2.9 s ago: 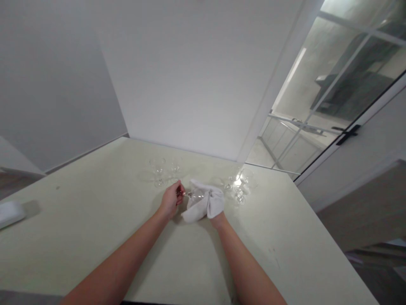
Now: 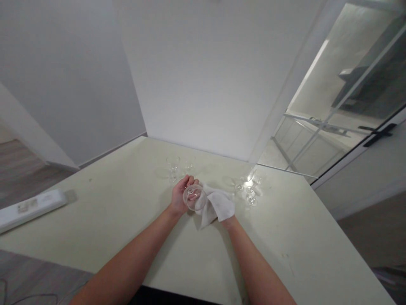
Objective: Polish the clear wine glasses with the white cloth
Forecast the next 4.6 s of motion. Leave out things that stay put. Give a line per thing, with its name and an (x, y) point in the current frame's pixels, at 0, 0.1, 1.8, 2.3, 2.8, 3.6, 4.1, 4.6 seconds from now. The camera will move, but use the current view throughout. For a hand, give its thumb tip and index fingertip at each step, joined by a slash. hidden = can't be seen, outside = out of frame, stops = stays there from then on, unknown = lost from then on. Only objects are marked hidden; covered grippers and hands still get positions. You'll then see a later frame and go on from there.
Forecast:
white cloth: hidden (214, 193) hidden hidden (216, 215) (214, 214) stops
clear wine glass: (193, 196) (194, 197) (196, 176) (225, 194) (210, 197) stops
left hand: (190, 176)/(188, 187) (191, 176)/(190, 187) (188, 174)/(190, 179) (217, 202)/(217, 203) (210, 201)/(211, 183) (212, 195)/(212, 183) (212, 194)/(212, 183) (214, 196)/(214, 187)

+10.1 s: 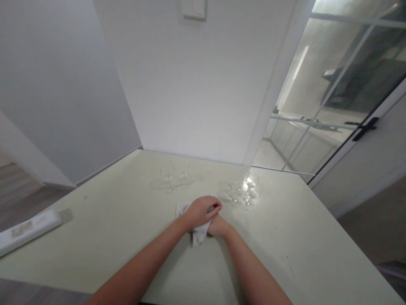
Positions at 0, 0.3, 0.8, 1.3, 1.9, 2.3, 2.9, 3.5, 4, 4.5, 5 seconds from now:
white cloth: (198, 230) (201, 217) (202, 215) (202, 219) (203, 225) (204, 227) (206, 222) (205, 219) (201, 227) stops
clear wine glass: (184, 176) (184, 176) (184, 176) (196, 186) (202, 195) (202, 201) (205, 202) (203, 201) (203, 209) stops
left hand: (220, 209)/(222, 210) (192, 185)/(190, 185) (192, 184)/(182, 180) (201, 190)/(197, 178) (193, 189)/(189, 177) (190, 185)/(196, 183) (194, 193)/(200, 191) (196, 191)/(199, 191) (194, 187)/(197, 195) stops
right hand: (196, 222)/(193, 215) (201, 218)/(195, 210) (200, 213)/(199, 205) unknown

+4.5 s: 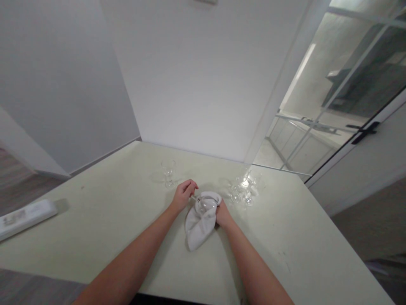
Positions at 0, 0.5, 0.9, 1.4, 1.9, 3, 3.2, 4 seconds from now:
white cloth: (201, 223) (203, 224) (203, 224) (202, 225) (203, 224) (207, 216) (207, 217) (203, 219)
clear wine glass: (204, 204) (204, 204) (205, 205) (204, 206) (205, 204) (207, 195) (208, 191) (206, 196)
left hand: (195, 183)/(197, 190) (193, 185)/(196, 190) (195, 185)/(196, 191) (195, 185)/(196, 191) (195, 186)/(196, 192) (192, 179)/(195, 186) (195, 180)/(196, 186) (205, 191)/(206, 186)
right hand: (206, 205)/(203, 198) (206, 204)/(203, 199) (205, 204)/(202, 198) (204, 205)/(201, 200) (205, 204)/(203, 200) (214, 198)/(207, 199) unknown

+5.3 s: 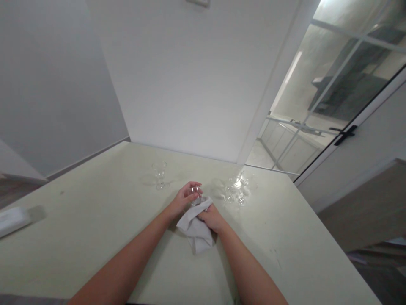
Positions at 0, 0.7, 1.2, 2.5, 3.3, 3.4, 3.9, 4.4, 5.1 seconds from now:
white cloth: (196, 226) (196, 227) (196, 227) (197, 225) (197, 223) (198, 222) (197, 216) (200, 223) (197, 220)
clear wine glass: (197, 197) (197, 196) (197, 196) (198, 194) (199, 193) (198, 192) (190, 184) (200, 191) (189, 183)
left hand: (199, 195)/(200, 186) (199, 195)/(200, 186) (199, 195)/(200, 186) (197, 192)/(198, 184) (198, 194)/(198, 185) (200, 194)/(199, 185) (191, 184)/(189, 173) (203, 201)/(197, 178) (195, 190)/(186, 172)
right hand: (195, 214)/(193, 208) (195, 214)/(193, 208) (194, 213)/(193, 207) (195, 210)/(194, 206) (197, 208)/(195, 204) (197, 208)/(194, 203) (203, 199)/(201, 195) (202, 201)/(198, 196) (197, 203)/(195, 202)

